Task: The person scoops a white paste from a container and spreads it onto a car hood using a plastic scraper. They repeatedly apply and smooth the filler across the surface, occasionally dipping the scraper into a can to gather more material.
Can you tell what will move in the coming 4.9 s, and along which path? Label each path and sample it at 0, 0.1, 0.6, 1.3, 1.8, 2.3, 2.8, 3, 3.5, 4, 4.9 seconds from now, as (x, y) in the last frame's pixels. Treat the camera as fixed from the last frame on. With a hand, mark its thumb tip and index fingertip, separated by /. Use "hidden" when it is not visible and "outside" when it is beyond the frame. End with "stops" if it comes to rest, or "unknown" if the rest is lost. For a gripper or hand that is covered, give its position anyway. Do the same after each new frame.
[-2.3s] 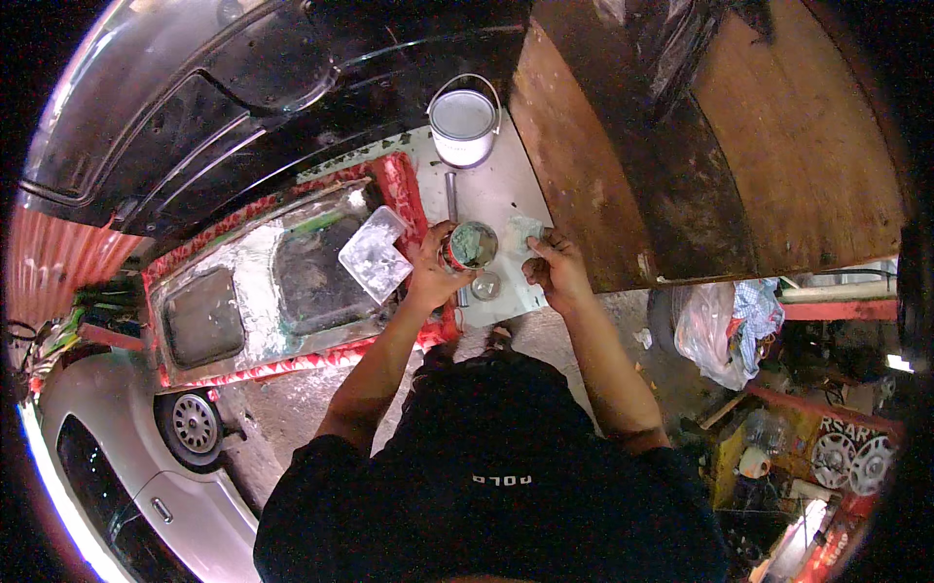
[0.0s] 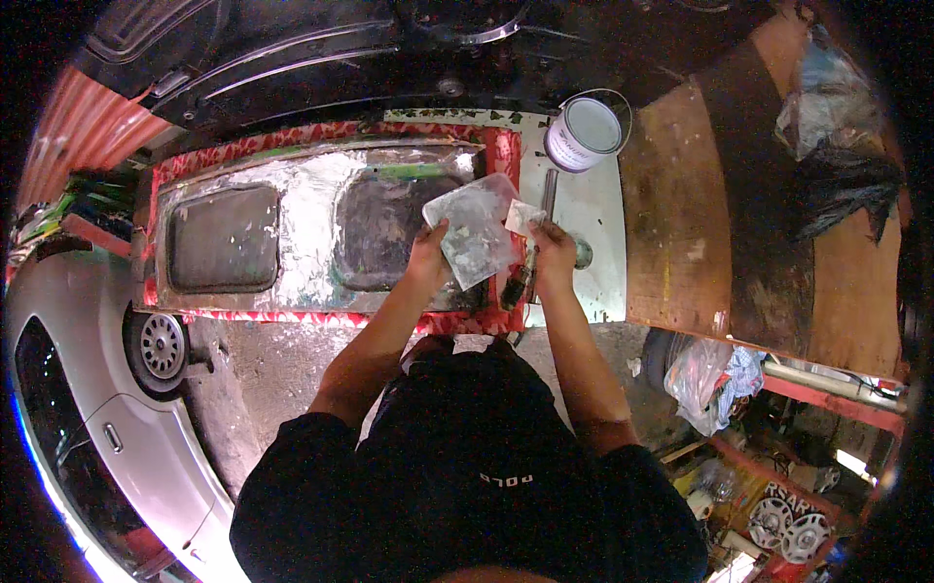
clear plastic mixing tray: (476, 230) (479, 230) (481, 223) (480, 236) (463, 241) (463, 252) (479, 289) (468, 299) (403, 307) (300, 281) (246, 262)
small plastic scraper: (522, 219) (508, 210) (485, 221) (517, 207) (514, 211) (509, 217) (494, 259) (479, 278) (417, 308) (331, 285) (355, 255)
left hand: (448, 223)/(454, 213) (450, 219)/(457, 210) (453, 211)/(469, 202) (441, 218)/(457, 209) (426, 221)/(442, 212) (426, 231)/(437, 216) (434, 267)/(447, 248) (422, 279)/(440, 262) (363, 294)/(374, 274) (279, 275)/(294, 257) (229, 267)/(251, 247)
right hand: (531, 223)/(530, 221) (519, 220)/(522, 213) (496, 230)/(491, 216) (527, 215)/(530, 199) (524, 216)/(530, 199) (524, 224)/(524, 208) (503, 267)/(501, 250) (490, 283)/(485, 265) (430, 314)/(422, 293) (338, 294)/(336, 282) (357, 262)/(365, 248)

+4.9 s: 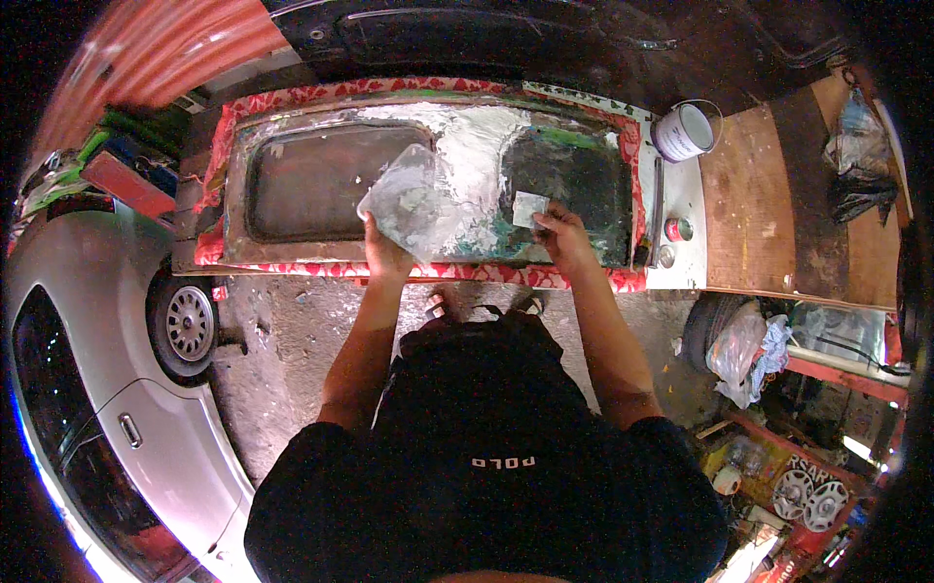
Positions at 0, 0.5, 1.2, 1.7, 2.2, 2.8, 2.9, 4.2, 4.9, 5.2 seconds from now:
clear plastic mixing tray: (407, 203) (388, 222) (373, 237) (371, 242) (374, 239) (388, 226) (393, 224) (400, 225) (388, 231) (391, 228)
small plastic scraper: (530, 210) (513, 221) (464, 192) (456, 205) (463, 210) (534, 211) (535, 211) (513, 208) (452, 203) (453, 214)
left hand: (367, 211)/(391, 193) (344, 236)/(368, 218) (332, 255)/(353, 234) (330, 261)/(352, 240) (335, 258)/(356, 236) (347, 241)/(370, 221) (351, 239)/(375, 219) (358, 235)/(382, 218) (348, 245)/(371, 228) (351, 244)/(374, 226)
right hand: (536, 216)/(537, 205) (519, 227)/(520, 220) (474, 198)/(471, 186) (465, 214)/(460, 207) (476, 218)/(467, 211) (535, 219)/(538, 200) (540, 217)/(542, 200) (520, 214)/(520, 196) (463, 215)/(458, 204) (469, 227)/(464, 219)

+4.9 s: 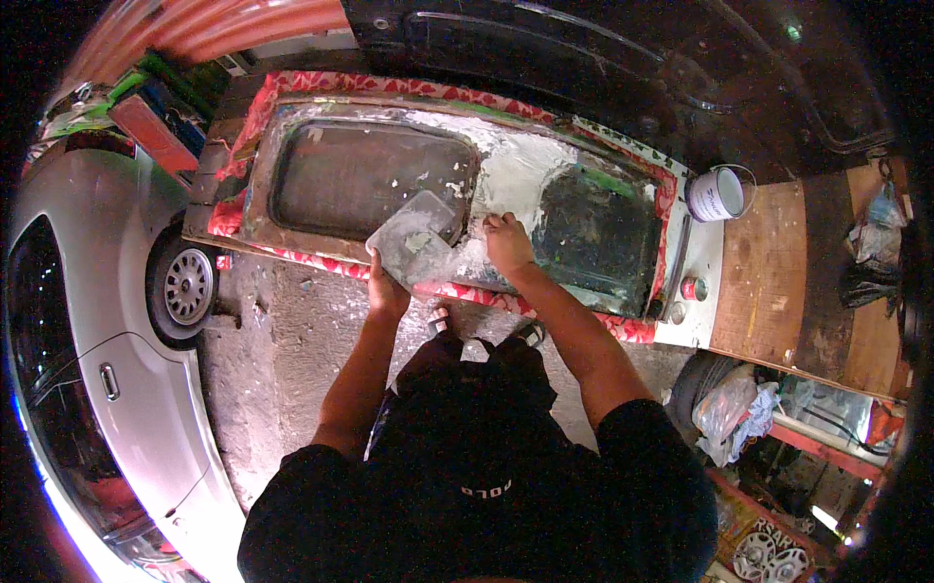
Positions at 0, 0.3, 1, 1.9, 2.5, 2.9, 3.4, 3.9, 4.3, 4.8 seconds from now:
clear plastic mixing tray: (416, 240) (419, 238) (413, 241) (402, 233) (401, 240) (397, 232) (396, 237) stops
small plastic scraper: (483, 224) (483, 236) (488, 219) (489, 202) (479, 216) (490, 214) (481, 215) (493, 206) (484, 213) (485, 227)
left hand: (373, 247)/(398, 234) (376, 247)/(402, 233) (368, 252)/(393, 237) (357, 243)/(384, 227) stops
right hand: (492, 238)/(489, 226) (496, 251)/(492, 242) (496, 238)/(493, 226) (495, 211)/(493, 202) (487, 230)/(484, 222) (498, 226)/(496, 217) (488, 231)/(484, 223) (503, 218)/(496, 205) (490, 228)/(486, 215) (498, 236)/(491, 225)

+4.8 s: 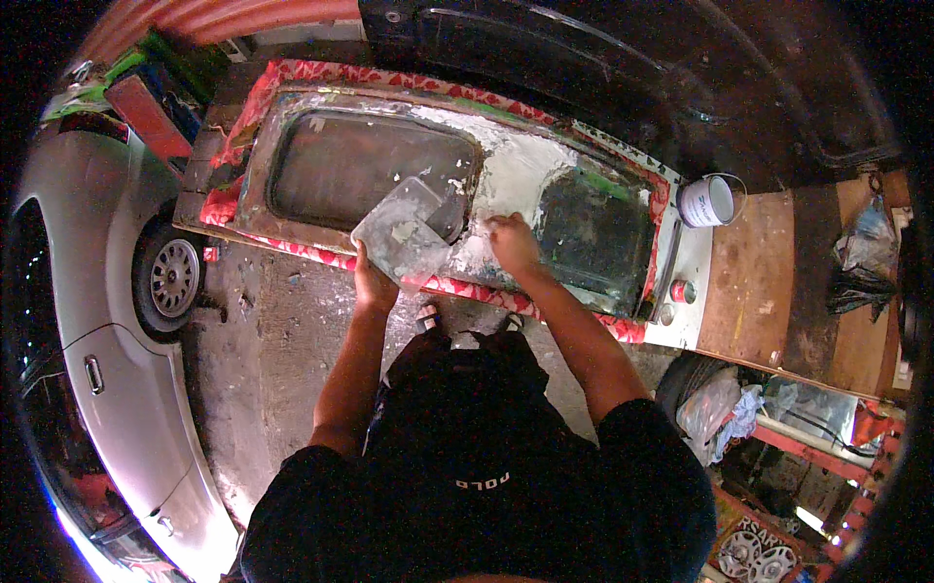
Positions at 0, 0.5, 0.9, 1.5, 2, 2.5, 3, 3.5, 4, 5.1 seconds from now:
small plastic scraper: (485, 224) (481, 217) (497, 218) (501, 218) (498, 218) (479, 237) (481, 221) (493, 199) (480, 238) (497, 208)
right hand: (497, 233)/(490, 222) (491, 231)/(486, 221) (507, 230)/(500, 219) (510, 232)/(504, 216) (505, 231)/(499, 218) (490, 246)/(483, 237) (489, 235)/(484, 223) (500, 211)/(497, 198) (491, 254)/(486, 247) (497, 217)/(500, 210)

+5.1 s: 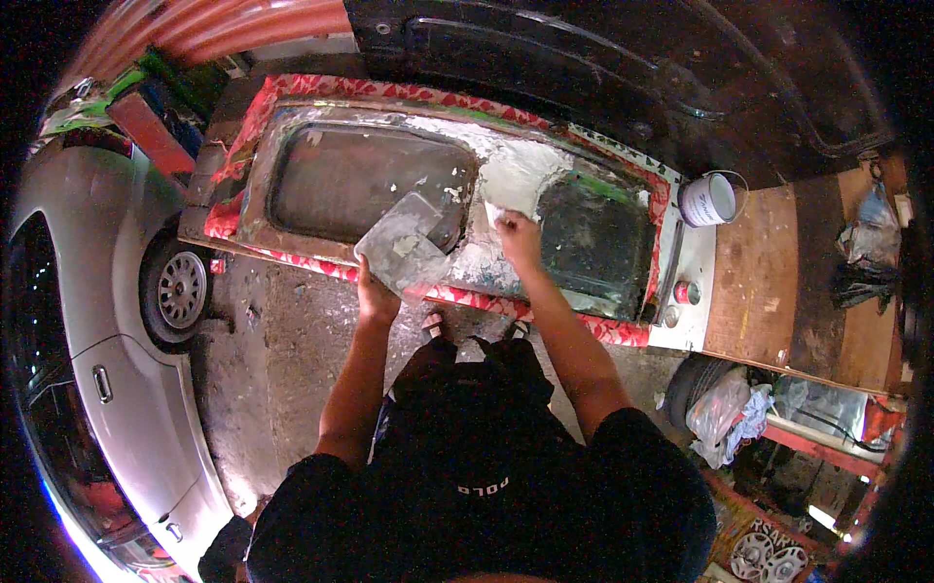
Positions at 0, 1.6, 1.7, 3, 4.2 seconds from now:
small plastic scraper: (495, 216) (493, 178) (490, 181) (495, 223) (491, 192)
right hand: (496, 225)/(498, 218) (495, 195)/(496, 187) (492, 195)/(494, 186) (503, 240)/(500, 232) (495, 208)/(495, 200)

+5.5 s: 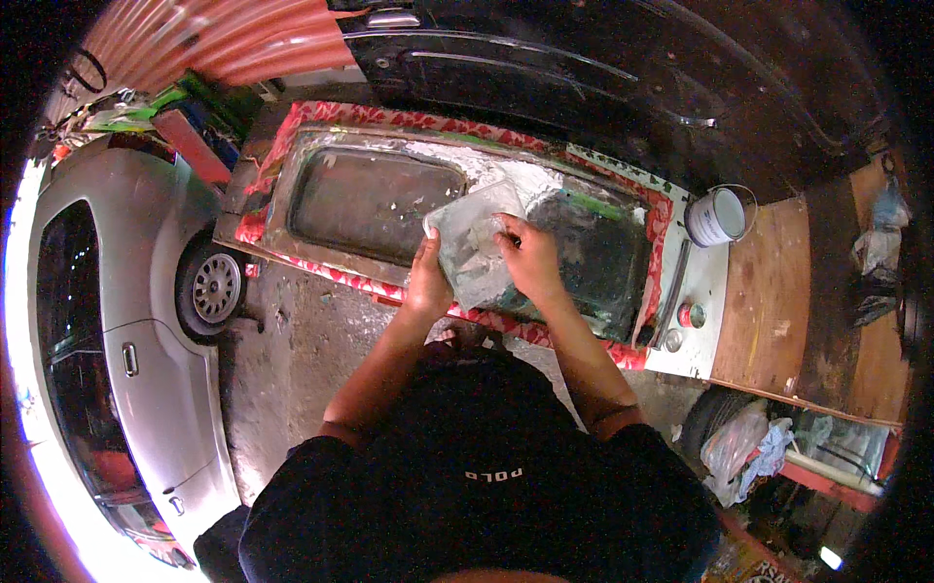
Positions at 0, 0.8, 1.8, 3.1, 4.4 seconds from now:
clear plastic mixing tray: (476, 240) (448, 226) (395, 193) hidden (399, 221)
small plastic scraper: (489, 236) (456, 227) (511, 214) (476, 236) (483, 251)
left hand: (432, 229)/(458, 220) (414, 209)/(434, 205) (357, 185)/(391, 180) unknown
right hand: (496, 236)/(498, 215) (462, 232)/(463, 215) (504, 213)/(517, 206) (479, 248)/(478, 236) (491, 263)/(487, 255)

